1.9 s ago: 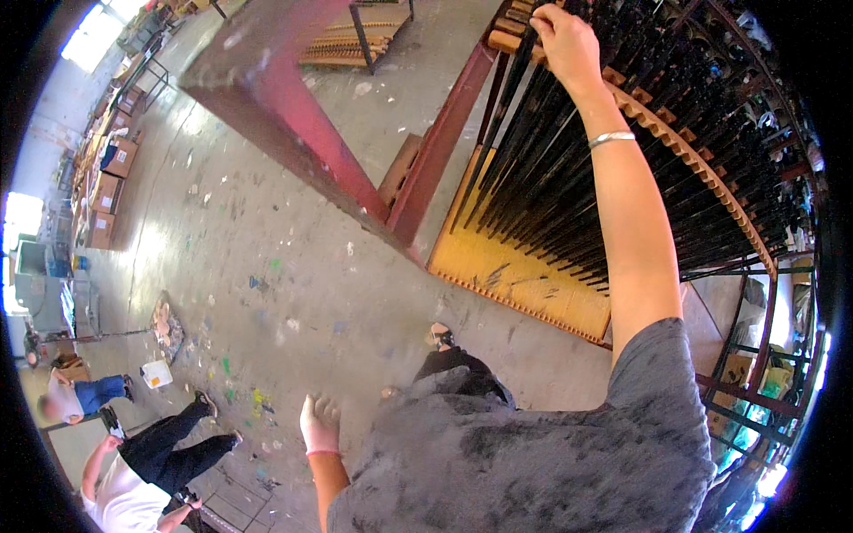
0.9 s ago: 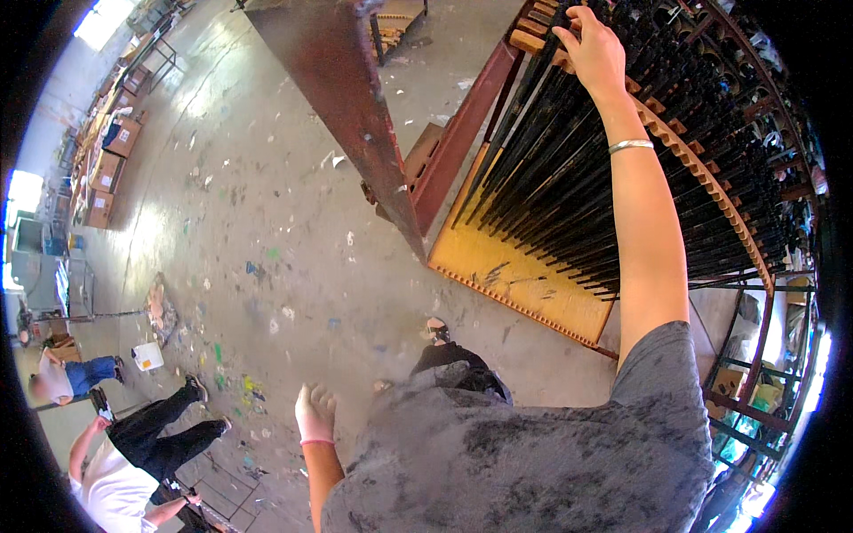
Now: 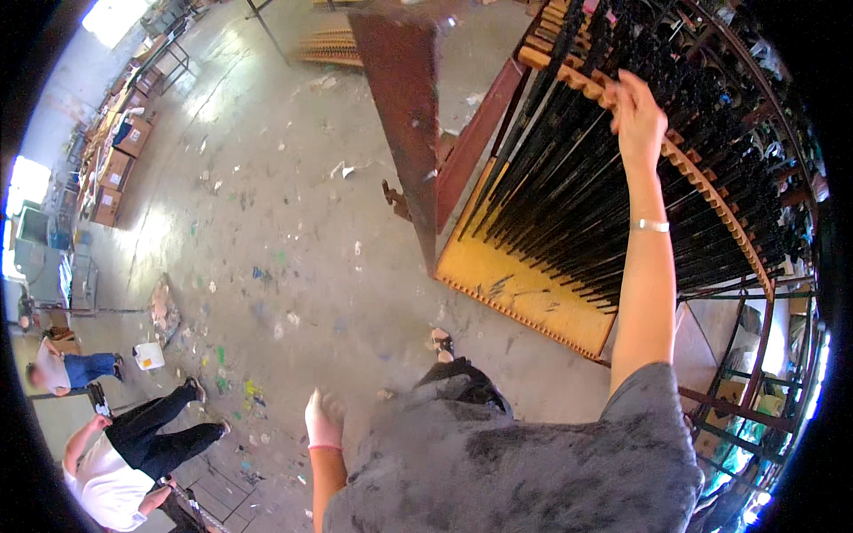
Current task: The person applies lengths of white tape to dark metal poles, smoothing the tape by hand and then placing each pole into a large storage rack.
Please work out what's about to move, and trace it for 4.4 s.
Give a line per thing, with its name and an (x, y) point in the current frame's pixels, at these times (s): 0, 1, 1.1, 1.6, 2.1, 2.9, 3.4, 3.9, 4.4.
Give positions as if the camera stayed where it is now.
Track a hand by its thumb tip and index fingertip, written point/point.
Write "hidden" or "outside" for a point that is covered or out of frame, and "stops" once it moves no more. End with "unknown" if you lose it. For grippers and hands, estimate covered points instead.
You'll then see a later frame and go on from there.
left hand: (313, 391)/(326, 388) (296, 456)/(304, 446) (290, 470)/(300, 460) (309, 478)/(309, 472) (329, 518)/(335, 518) outside (311, 529)/(315, 527) outside (329, 528)/(331, 524)
right hand: (620, 89)/(619, 81) (399, 402)/(409, 389) (340, 421)/(346, 401) (350, 398)/(351, 390) (384, 427)/(387, 424) (368, 460)/(371, 455) (367, 465)/(370, 457) (373, 478)/(377, 471) (350, 469)/(352, 464)

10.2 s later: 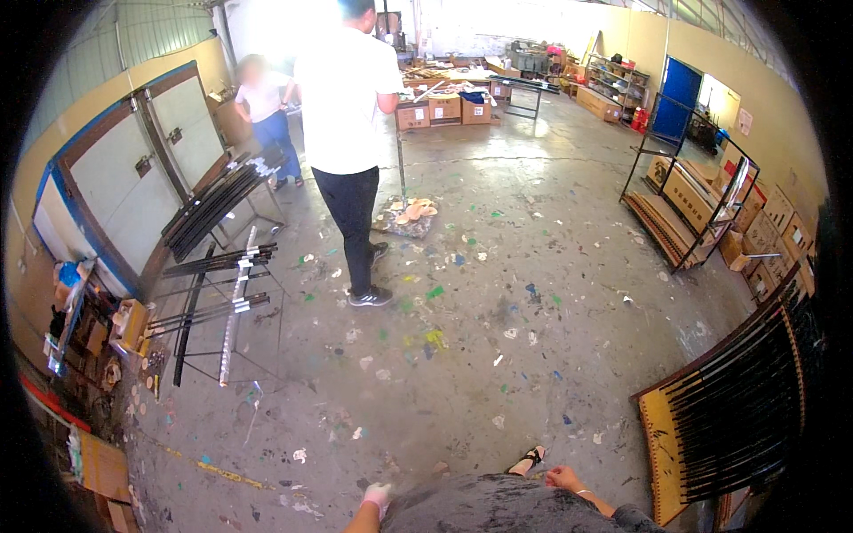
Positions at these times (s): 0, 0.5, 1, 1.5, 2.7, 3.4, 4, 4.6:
dark metal pole: hidden hidden hidden hidden (386, 118) (386, 118) (491, 217) (562, 178)
strip of white tape: hidden hidden hidden hidden hidden (347, 119) (404, 234) (477, 223)
left hand: (393, 486)/(387, 485) (388, 485)/(382, 485) (392, 487)/(387, 485) (391, 488)/(388, 487) (385, 480)/(387, 481) (392, 494)/(391, 496) (375, 285)/(364, 245) (459, 250)/(445, 239)
right hand: (546, 473)/(545, 475) (543, 478)/(543, 480) (545, 475)/(544, 478) (544, 480)/(543, 481) (549, 505)/(546, 506) (550, 458)/(548, 459) (546, 511)/(546, 512) (532, 493)/(533, 491)

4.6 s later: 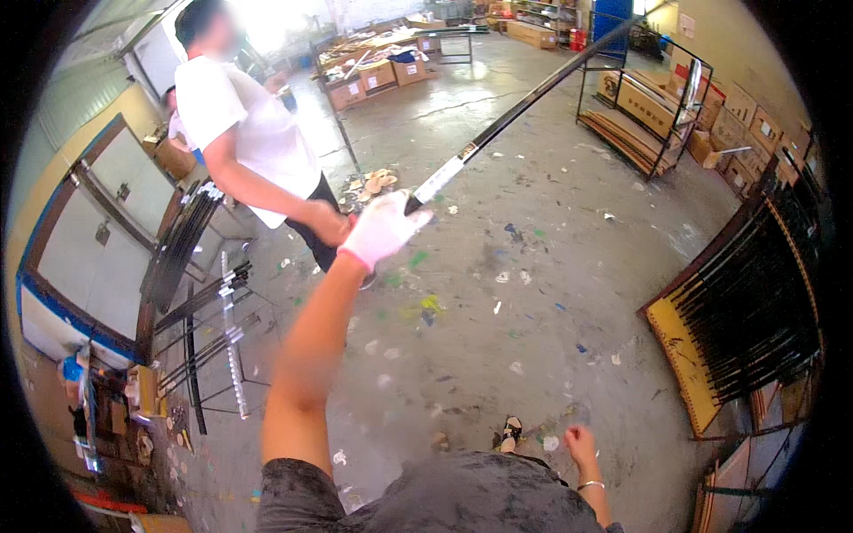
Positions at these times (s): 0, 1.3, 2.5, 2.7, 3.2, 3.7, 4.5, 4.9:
dark metal pole: (513, 113) (561, 163) (495, 172) (544, 221) (596, 356) (694, 370) (751, 263) (743, 251)
strip of white tape: (439, 180) (528, 273) (695, 486) outside hidden hidden hidden hidden
left hand: (424, 217)/(407, 210) (541, 336)/(541, 316) (544, 322)/(539, 326) (587, 343)/(569, 359) (651, 354)/(653, 361) (729, 332)/(735, 340) (604, 259)/(601, 273) (628, 258)/(624, 271)
right hand: (568, 433)/(569, 430) (562, 335)/(569, 335) outside unknown

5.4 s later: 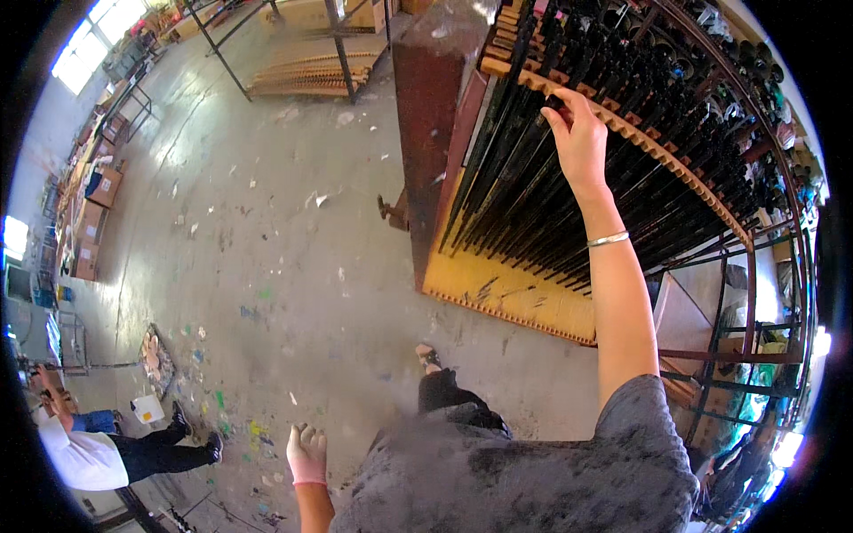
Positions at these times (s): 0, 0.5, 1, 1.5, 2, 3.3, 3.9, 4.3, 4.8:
dark metal pole: (507, 163) (511, 136) (507, 141) (509, 144) (509, 134) hidden hidden hidden hidden
dark metal pole: hidden hidden hidden hidden hidden (74, 432) (74, 432) (74, 432) (108, 509)
left hand: (290, 428)/(304, 422) (293, 428)/(307, 424) (289, 426)/(304, 421) (290, 424)/(304, 421) (294, 426)/(308, 422) (270, 470)/(275, 462) outside/(287, 529) outside outside
right hand: (547, 110)/(560, 95) (550, 67)/(549, 56) (545, 61)/(542, 48) (543, 61)/(549, 47) (539, 62)/(548, 47) (431, 380)/(433, 367) (388, 476)/(389, 470) (433, 508)/(433, 502) (468, 527)/(472, 520)

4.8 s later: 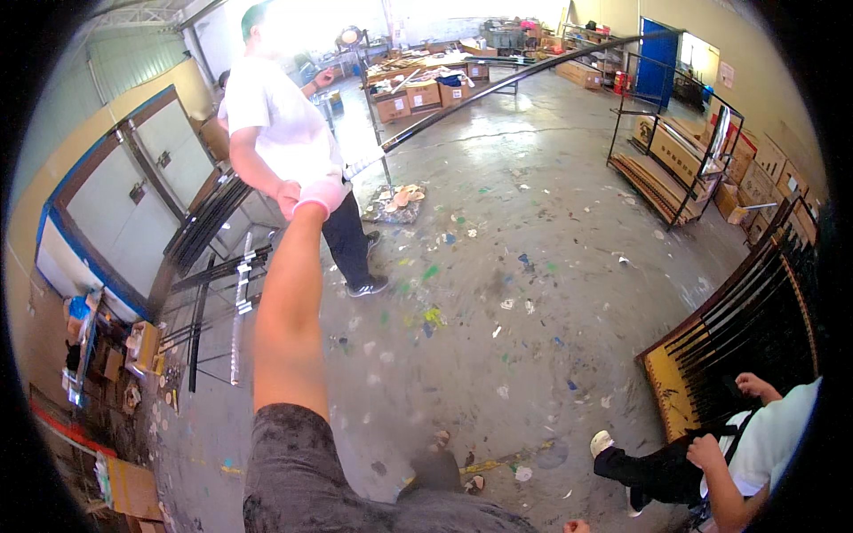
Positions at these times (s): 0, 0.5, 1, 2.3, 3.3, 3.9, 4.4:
dark metal pole: (460, 104) (507, 145) (518, 270) (348, 307) (435, 335) (421, 359) (510, 450)
strip of white tape: (363, 161) (474, 233) (486, 394) (298, 435) (456, 511) outside outside
left hand: (352, 187)/(339, 175) (465, 286)/(468, 279) (459, 436)/(485, 447) (321, 455)/(332, 447) (400, 406)/(403, 408) (414, 397)/(410, 400) (523, 444)/(513, 445)
right hand: (568, 517)/(572, 516) (543, 426)/(550, 415) (508, 450)/(514, 434) (442, 461)/(446, 457) outside outside unknown

